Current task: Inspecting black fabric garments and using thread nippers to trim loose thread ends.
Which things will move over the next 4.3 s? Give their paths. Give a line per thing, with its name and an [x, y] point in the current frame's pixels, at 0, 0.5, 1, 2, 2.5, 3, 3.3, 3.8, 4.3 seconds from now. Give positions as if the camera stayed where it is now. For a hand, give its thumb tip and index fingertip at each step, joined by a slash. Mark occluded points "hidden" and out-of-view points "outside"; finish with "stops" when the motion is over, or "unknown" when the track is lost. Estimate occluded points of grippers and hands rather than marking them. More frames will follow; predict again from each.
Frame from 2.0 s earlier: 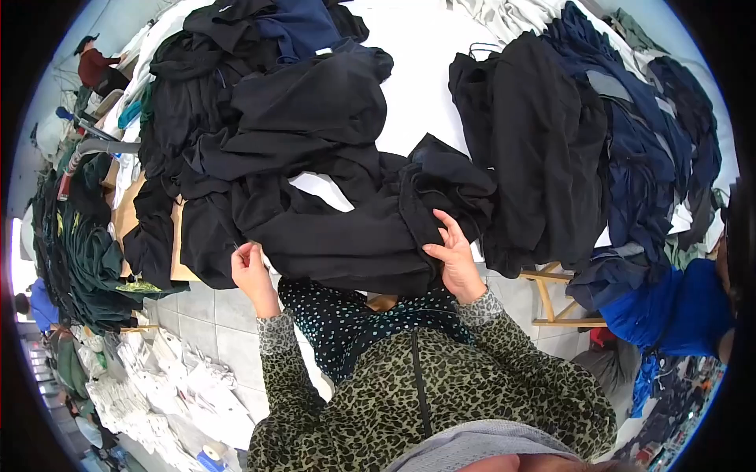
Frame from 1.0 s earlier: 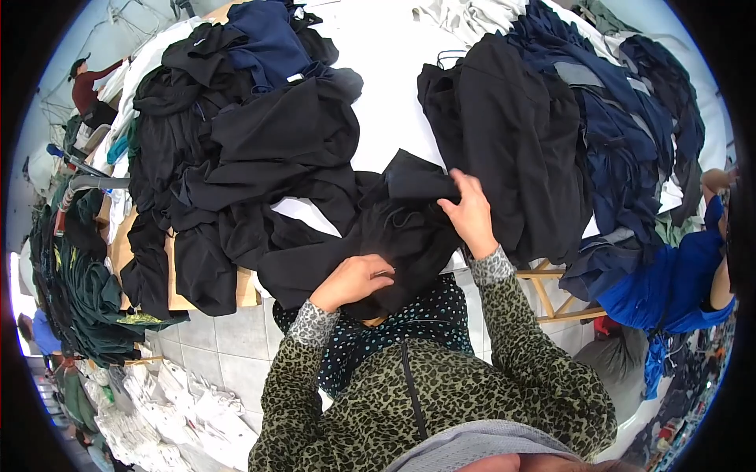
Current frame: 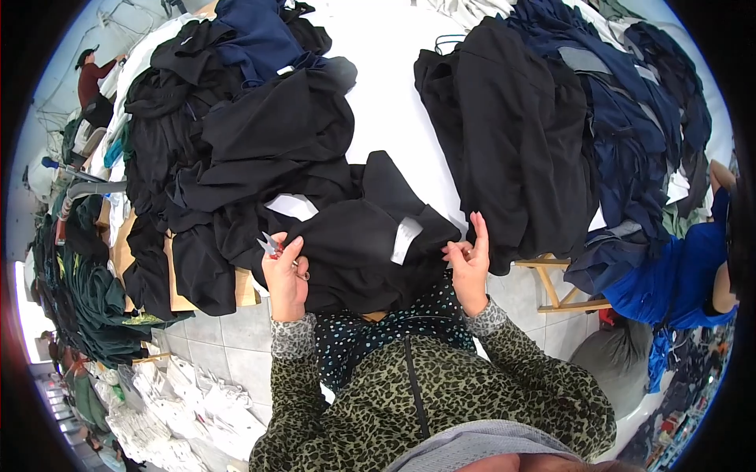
black trousers: [366, 242] [366, 245] [381, 235] [368, 223] [356, 232] [402, 231] [423, 219] [412, 193] [393, 172]
red thread nippers: [273, 248] hidden hidden [394, 231] [364, 255] [360, 247] [377, 210] [341, 165] [298, 155]
left hand: [297, 238]/[286, 234] [416, 297]/[421, 292] [409, 292]/[414, 284] [415, 243]/[405, 227] [387, 257]/[381, 251] [380, 246]/[381, 241] [402, 214]/[387, 189] [366, 162]/[364, 158] [317, 140]/[319, 148]
right hand: [452, 243]/[479, 214] [425, 254]/[415, 255] [473, 231]/[458, 222] [418, 302]/[402, 285] [373, 220]/[378, 187] [471, 186]/[461, 176] [487, 127]/[471, 115] [455, 73]/[433, 48] [457, 88]/[444, 77]

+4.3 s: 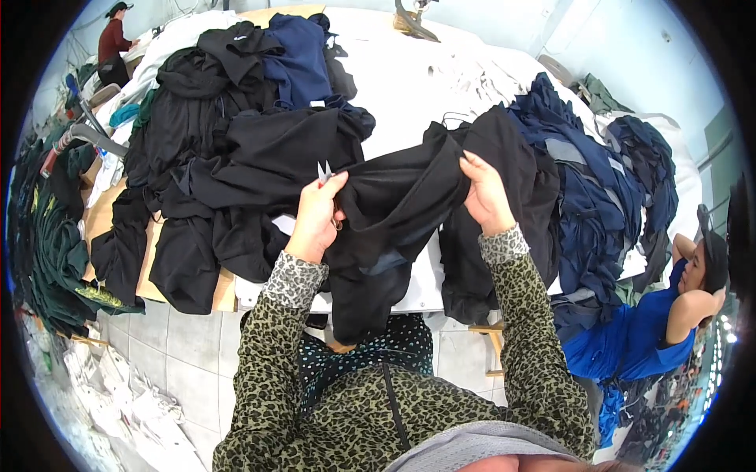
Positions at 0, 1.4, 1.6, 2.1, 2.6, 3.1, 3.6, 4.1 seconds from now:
black trousers: [390, 218] [372, 238] [375, 238] [376, 242] [366, 247] stops
red thread nippers: [325, 179] hidden hidden hidden [267, 215] [276, 237] stops
left hand: [343, 172]/[343, 179] [374, 263]/[373, 250] [355, 251]/[354, 243] [358, 249]/[353, 250] [268, 224]/[255, 203] [240, 250]/[232, 242] [228, 365]/[241, 370] unknown
right hand: [462, 159]/[453, 149] [397, 263]/[387, 249] [377, 280]/[377, 262] [359, 312]/[350, 308] [362, 318]/[354, 314] [370, 324]/[362, 320] [359, 310]/[352, 309] [343, 302]/[341, 299]

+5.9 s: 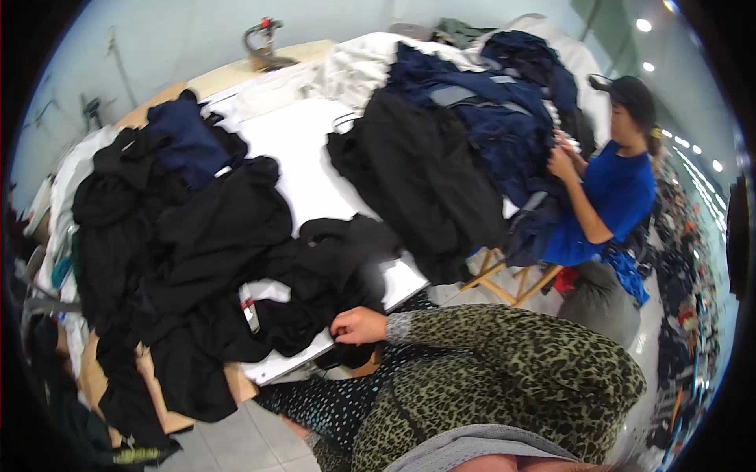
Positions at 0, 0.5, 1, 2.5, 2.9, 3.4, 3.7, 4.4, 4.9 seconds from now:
black trousers: [328, 271] [328, 271] [328, 271] [328, 271] [328, 271] [328, 271] [344, 273] [323, 289] [324, 288]
red thread nippers: [249, 310] [249, 310] [249, 310] [249, 310] [249, 310] [225, 310] [234, 318] [258, 339] [264, 338]
left hand: [305, 379]/[311, 367] [284, 406]/[296, 392] [284, 406]/[296, 391] [291, 411]/[301, 402] [237, 364]/[229, 362] [236, 316]/[227, 314] [331, 285]/[314, 268] [271, 325]/[271, 324] [275, 324]/[275, 320]
right hand: [340, 339]/[337, 332] [347, 335]/[343, 328] [343, 337]/[340, 330] [344, 338]/[341, 333] [391, 317]/[389, 315] [400, 288]/[397, 286] [383, 285]/[379, 284] [366, 269]/[367, 253] [364, 300]/[352, 277]

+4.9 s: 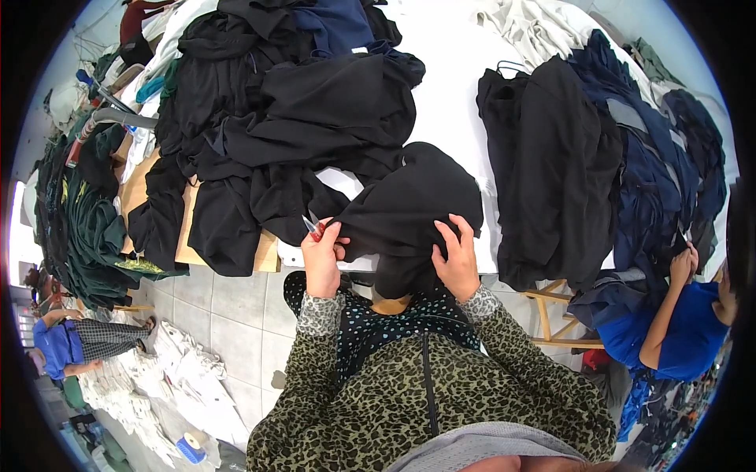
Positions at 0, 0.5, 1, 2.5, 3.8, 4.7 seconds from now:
red thread nippers: [315, 230] [316, 226] [314, 227] [315, 222] [351, 230] [332, 243]
left hand: [335, 222]/[337, 217] [333, 220]/[336, 215] [333, 222]/[336, 218] [325, 213]/[338, 208] [362, 221]/[369, 200] [345, 231]/[350, 210]
right hand: [434, 249]/[438, 222] [435, 264]/[439, 237] [457, 238]/[454, 226] [484, 229]/[489, 197] [425, 244]/[394, 244] [463, 245]/[454, 235]

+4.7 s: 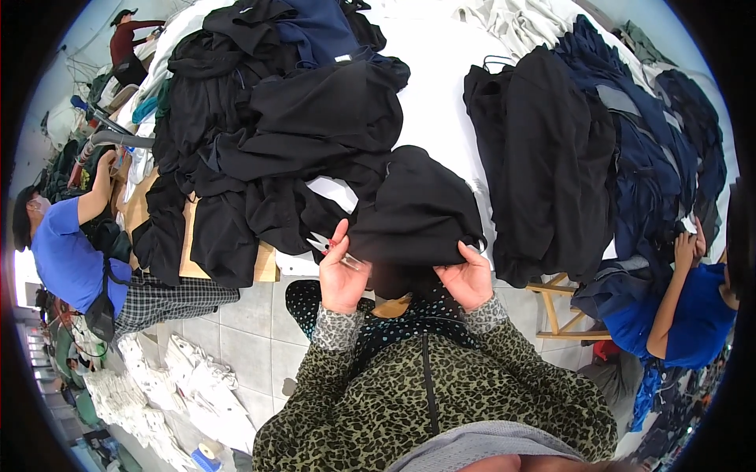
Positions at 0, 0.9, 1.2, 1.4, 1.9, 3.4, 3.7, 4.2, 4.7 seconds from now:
black trousers: [408, 218] [398, 212] [404, 212] [400, 212] [398, 219] [390, 204] [384, 222] [381, 227] [372, 234]
red thread nippers: [331, 250] [391, 257] [382, 253] [399, 252] [335, 247] [335, 261] [305, 262] [257, 266] [259, 266]
left hand: [343, 238]/[347, 217] [400, 263]/[406, 243] [404, 257]/[404, 248] [417, 260]/[414, 241] [355, 248]/[351, 231] [366, 266]/[362, 262] [325, 262]/[316, 255] [262, 253]/[256, 248] [273, 254]/[265, 248]
right hand: [461, 244]/[451, 234] [411, 280]/[416, 254] [432, 265]/[438, 253] [416, 279]/[419, 257] [443, 255]/[456, 234] [384, 259]/[373, 244] [433, 214]/[427, 207] [430, 187]/[429, 177] [398, 199]/[394, 199]

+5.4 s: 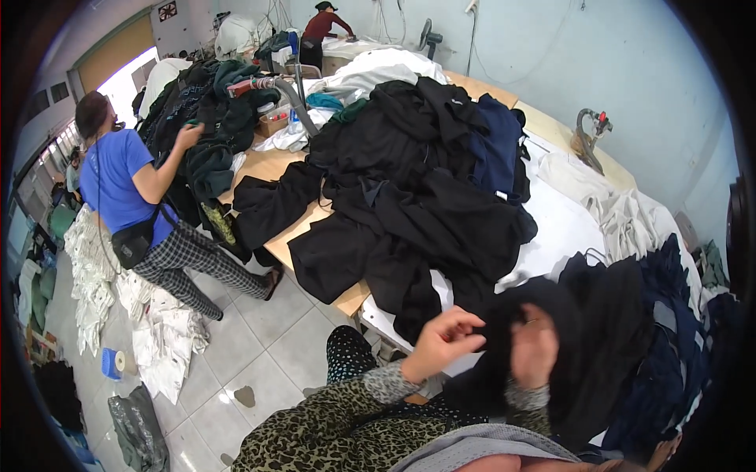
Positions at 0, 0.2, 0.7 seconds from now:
black trousers: [502, 342] [499, 324] [495, 347]
red thread nippers: [442, 328] [475, 338] hidden
right hand: [547, 333]/[536, 309] [496, 345]/[489, 321] [484, 363]/[483, 358]

